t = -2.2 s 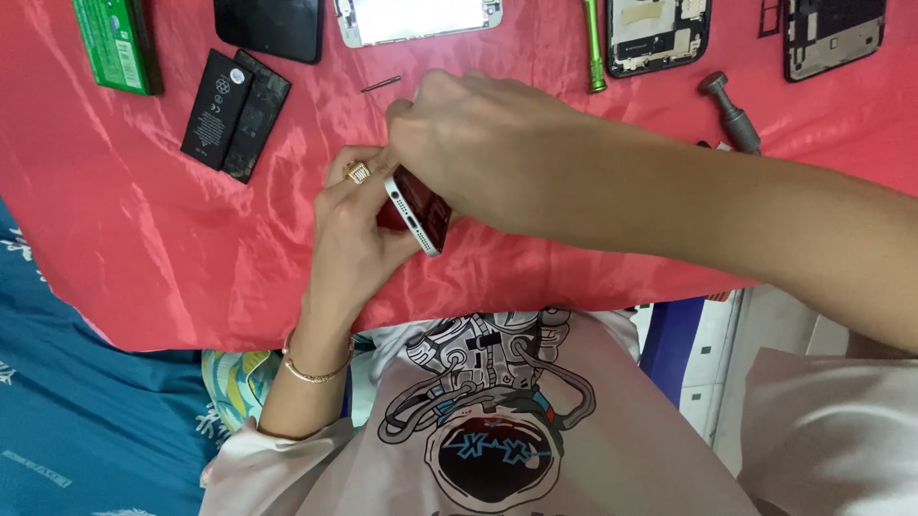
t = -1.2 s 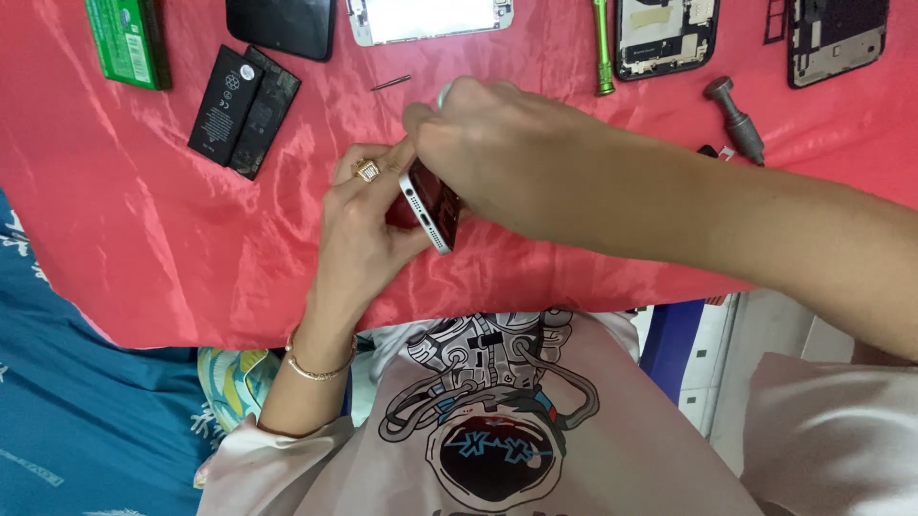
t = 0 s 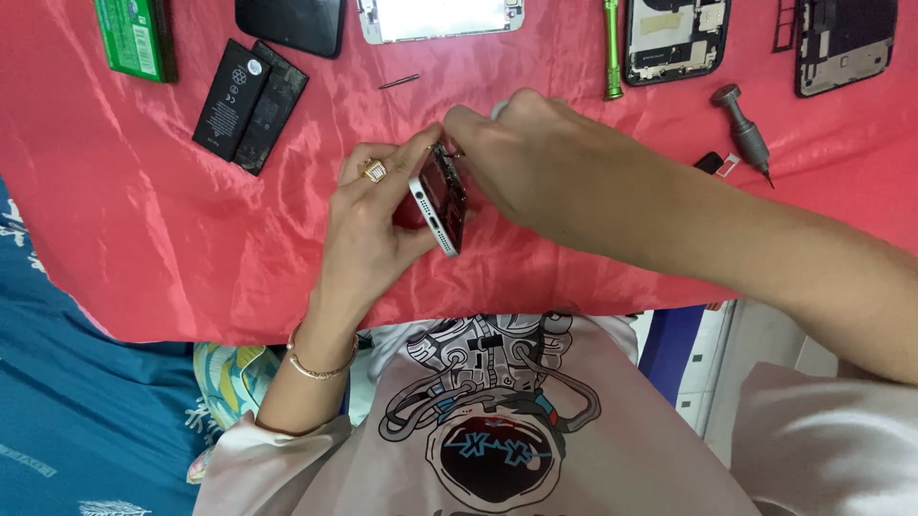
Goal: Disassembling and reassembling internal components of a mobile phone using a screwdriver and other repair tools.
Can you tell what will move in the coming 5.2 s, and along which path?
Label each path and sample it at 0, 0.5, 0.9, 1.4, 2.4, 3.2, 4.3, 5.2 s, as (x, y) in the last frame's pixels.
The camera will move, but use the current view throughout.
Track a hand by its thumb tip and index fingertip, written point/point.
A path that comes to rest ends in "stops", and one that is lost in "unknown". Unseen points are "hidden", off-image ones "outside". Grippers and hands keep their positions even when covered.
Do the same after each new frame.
opened silver phone body: (439, 199) (440, 199) (435, 201) (407, 191) (419, 161) (483, 198) stops
black precision screwdriver: (459, 156) (468, 162) (510, 158) (607, 187) (615, 173) (636, 206) (630, 217) (617, 213)
left hand: (464, 212)/(434, 132) (463, 211)/(432, 132) (468, 216)/(430, 130) (464, 202)/(423, 131) (419, 189)/(407, 192) (498, 244)/(508, 214) (502, 249)/(523, 212) (502, 243)/(513, 201)
right hand: (478, 161)/(487, 176) (496, 163)/(456, 162) (508, 169)/(484, 160) (579, 203)/(581, 174) (593, 179)/(597, 158) (617, 198)/(641, 180) (605, 208)/(635, 181) (597, 211)/(618, 184)

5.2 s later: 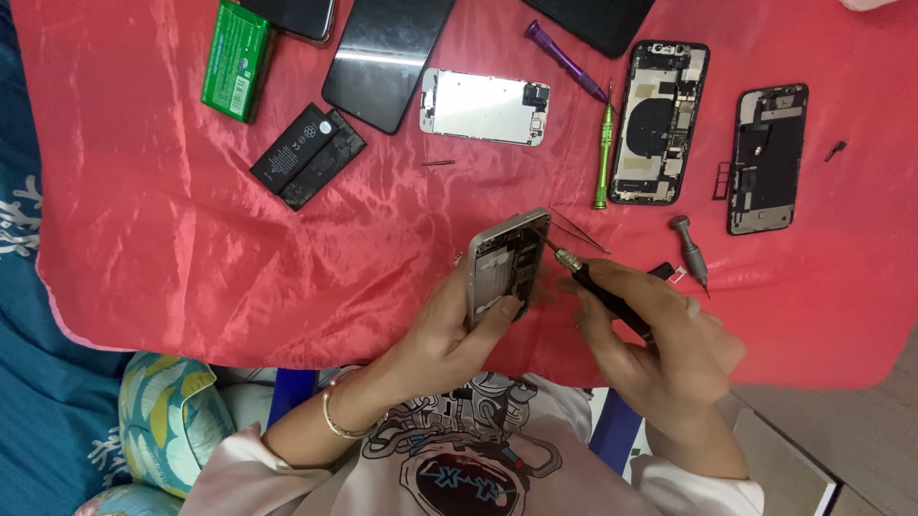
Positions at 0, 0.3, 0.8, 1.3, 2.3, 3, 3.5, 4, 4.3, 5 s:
opened silver phone body: (505, 268) (507, 270) (503, 273) (501, 276) (504, 283) (503, 284) (497, 280) (496, 278) (493, 275) (438, 234)
black precision screwdriver: (602, 292) (608, 298) (611, 305) (631, 310) (657, 336) (650, 335) (624, 321) (626, 328) (622, 322) (544, 254)
left hand: (514, 301)/(527, 271) (517, 300)/(526, 278) (516, 306)/(527, 265) (518, 308)/(521, 273) (526, 312)/(540, 269) (525, 314)/(536, 272) (515, 310)/(524, 271) (515, 310)/(525, 268) (508, 308)/(520, 271) (462, 259)/(458, 218)
right hand: (587, 288)/(606, 272) (589, 289)/(600, 272) (590, 290)/(597, 278) (588, 298)/(595, 273) (593, 299)/(595, 288) (586, 299)/(590, 287) (575, 303)/(581, 284) (574, 298)/(582, 282) (575, 295)/(582, 280) (530, 249)/(539, 239)

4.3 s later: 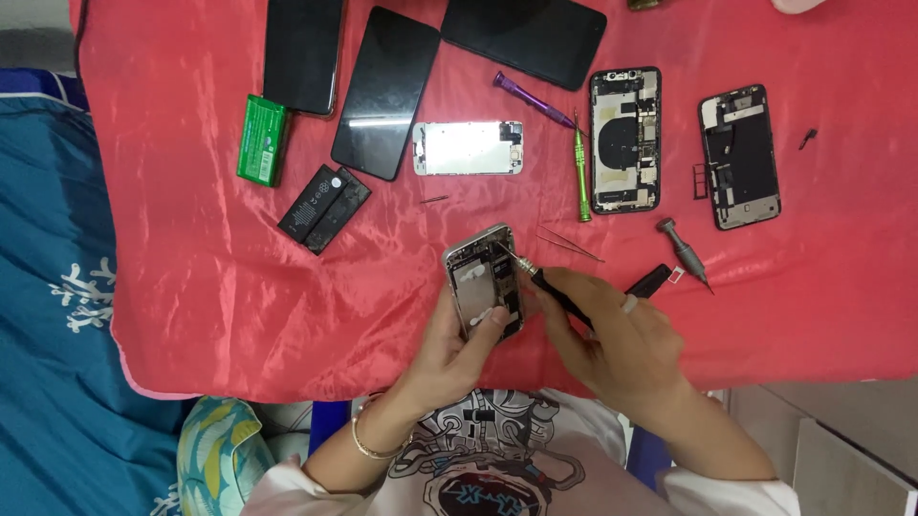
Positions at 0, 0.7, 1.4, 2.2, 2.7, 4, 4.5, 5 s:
opened silver phone body: (482, 285) (426, 252) (467, 277) (483, 296) stops
black precision screwdriver: (552, 290) (518, 258) (513, 281) stops
thin metal tweezers: (572, 245) (572, 245) (596, 269) (527, 261) (519, 264) (525, 263) stops
left hand: (500, 314)/(505, 278) (448, 271)/(442, 237) (494, 308)/(489, 258) (502, 329)/(504, 288) (500, 328)/(502, 303) (505, 326)/(512, 297) (503, 327)/(508, 289) (505, 328)/(507, 281)
right hand: (547, 290)/(547, 273) (518, 261)/(525, 251) (583, 266)/(584, 242) (548, 278)/(536, 259) (523, 291)/(522, 272) (540, 285)/(532, 270) stops

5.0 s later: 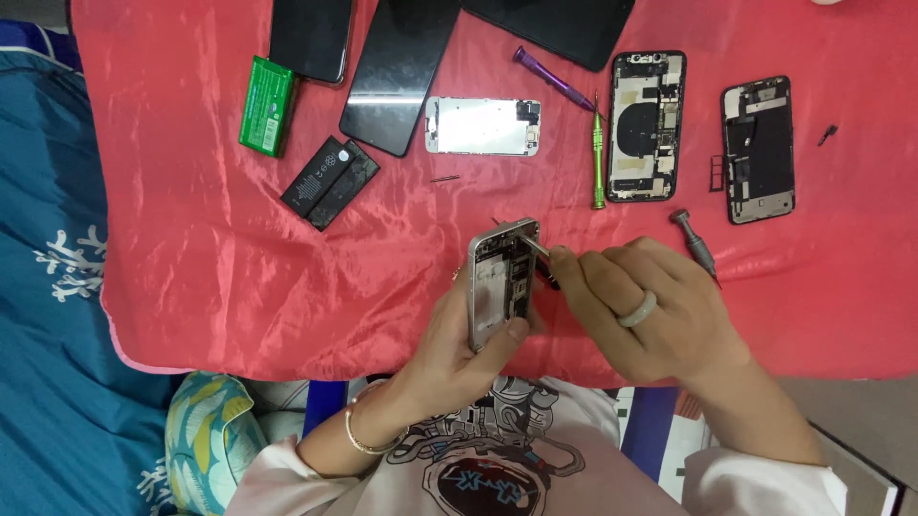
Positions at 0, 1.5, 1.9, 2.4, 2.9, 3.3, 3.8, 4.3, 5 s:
opened silver phone body: (502, 282) (473, 207) stops
black precision screwdriver: (545, 272) (545, 272) (545, 272) (517, 244) (592, 268) (725, 208) (732, 222) (716, 221) (713, 222)
thin metal tweezers: (541, 249) (507, 260) (516, 268) (557, 235) stops
left hand: (525, 315)/(530, 267) (471, 246)/(491, 236) (474, 245)/(489, 242) (459, 293)/(466, 289) (473, 291)/(491, 280) (476, 237)/(481, 226) (475, 208)/(482, 202) (479, 201)/(483, 195) (487, 199)/(490, 193)
right hand: (572, 268)/(560, 252) (521, 249)/(515, 256) (526, 252)/(529, 248) (540, 251)/(555, 232) (596, 269)/(581, 249) (705, 212)/(711, 190) (707, 226)/(713, 207) (694, 230)/(706, 212) (726, 222)/(718, 224)

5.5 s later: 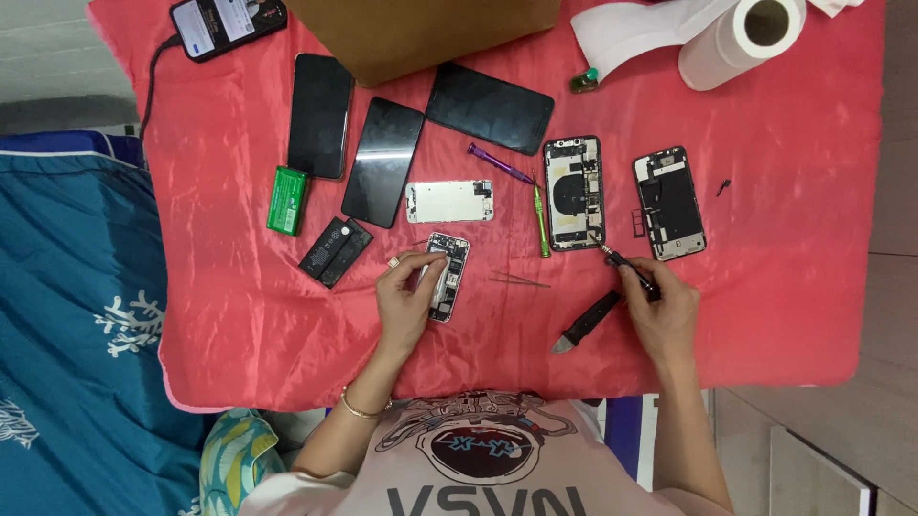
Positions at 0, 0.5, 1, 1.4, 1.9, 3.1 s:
black precision screwdriver: (627, 267) (625, 266) (599, 301) (552, 350) (554, 358) (551, 343)
left hand: (444, 262)/(445, 258) (439, 262)/(441, 258) (465, 288)/(473, 277) (463, 323)/(478, 312) (474, 338)/(481, 323) (480, 337)/(475, 323)
right hand: (620, 268)/(624, 263) (616, 268)/(622, 261) (581, 311)/(585, 287) (526, 360)/(531, 336) (531, 360)/(536, 344) (531, 349)/(533, 331)

